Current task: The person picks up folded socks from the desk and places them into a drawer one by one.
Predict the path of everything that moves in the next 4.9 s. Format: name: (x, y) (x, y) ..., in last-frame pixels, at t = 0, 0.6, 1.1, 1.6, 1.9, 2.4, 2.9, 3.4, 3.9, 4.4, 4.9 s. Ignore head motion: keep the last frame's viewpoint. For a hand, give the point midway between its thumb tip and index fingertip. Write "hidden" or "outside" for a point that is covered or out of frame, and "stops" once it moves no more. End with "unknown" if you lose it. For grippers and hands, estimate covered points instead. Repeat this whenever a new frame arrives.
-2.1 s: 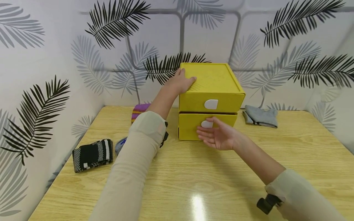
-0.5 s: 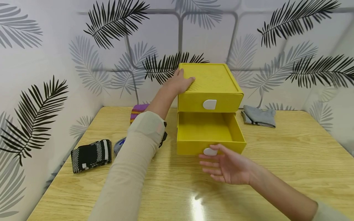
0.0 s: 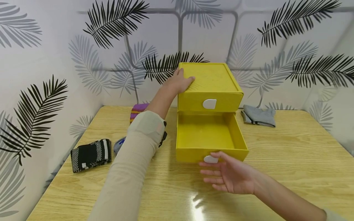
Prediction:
yellow drawer with white handle: (211, 152) (211, 161) stops
folded gray socks with dark stripes: (259, 116) (259, 116) (259, 116) (259, 116) (259, 116) (259, 116) (259, 116) (257, 120) (259, 128) (260, 133) (258, 135)
right hand: (204, 155) (205, 164) (205, 165) (208, 165) (225, 144) (247, 111) (252, 122) (249, 127) (253, 125) (253, 129) (252, 130)

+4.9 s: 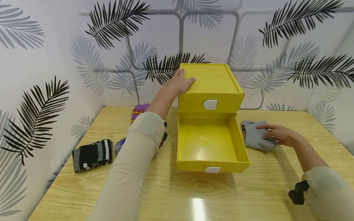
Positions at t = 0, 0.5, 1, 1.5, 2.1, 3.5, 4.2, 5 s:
folded gray socks with dark stripes: (258, 136) (261, 136) (267, 130) (270, 127) (270, 127) (216, 138) (219, 143) (220, 142)
right hand: (253, 131) (258, 131) (265, 124) (268, 120) (268, 120) (218, 133) (222, 138) (227, 74)

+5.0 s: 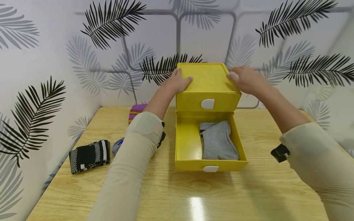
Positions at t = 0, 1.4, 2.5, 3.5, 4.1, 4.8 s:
folded blue-gray socks with LC label: (118, 146) (118, 146) (144, 146) (149, 143) (148, 142) (154, 132)

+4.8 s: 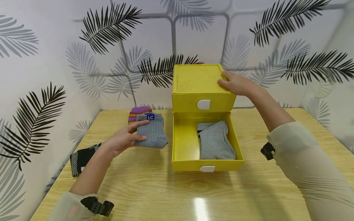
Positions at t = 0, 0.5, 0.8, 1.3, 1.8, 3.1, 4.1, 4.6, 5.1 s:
yellow drawer with white handle: (207, 163) (207, 163) (207, 163) (207, 163) (207, 163) (207, 163) (207, 162) (205, 154) (206, 146)
folded blue-gray socks with LC label: (151, 131) (159, 127) (180, 133) (197, 136) (197, 139) (190, 139) stops
left hand: (150, 128) (158, 122) (175, 125) (192, 131) (193, 134) (217, 176) (214, 164) (212, 157) (213, 147)

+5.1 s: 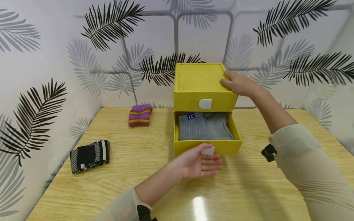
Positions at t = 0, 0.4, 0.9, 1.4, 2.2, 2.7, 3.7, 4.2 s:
yellow drawer with white handle: (207, 145) (205, 136) (204, 126) (203, 119) stops
yellow drawer with white handle: hidden hidden hidden (208, 133) (208, 133) (202, 133) (201, 148) (203, 158)
left hand: (215, 147) (213, 139) (210, 129) (209, 122) (205, 136) (204, 134) (205, 149) (206, 158)

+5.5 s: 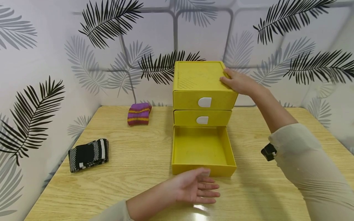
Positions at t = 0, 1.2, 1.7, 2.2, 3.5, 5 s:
folded purple socks with orange stripes: (139, 114) (141, 113) (143, 119) (147, 126) (149, 128) (166, 143)
left hand: (211, 170) (146, 113) (150, 122) (150, 123) (148, 124) (162, 135)

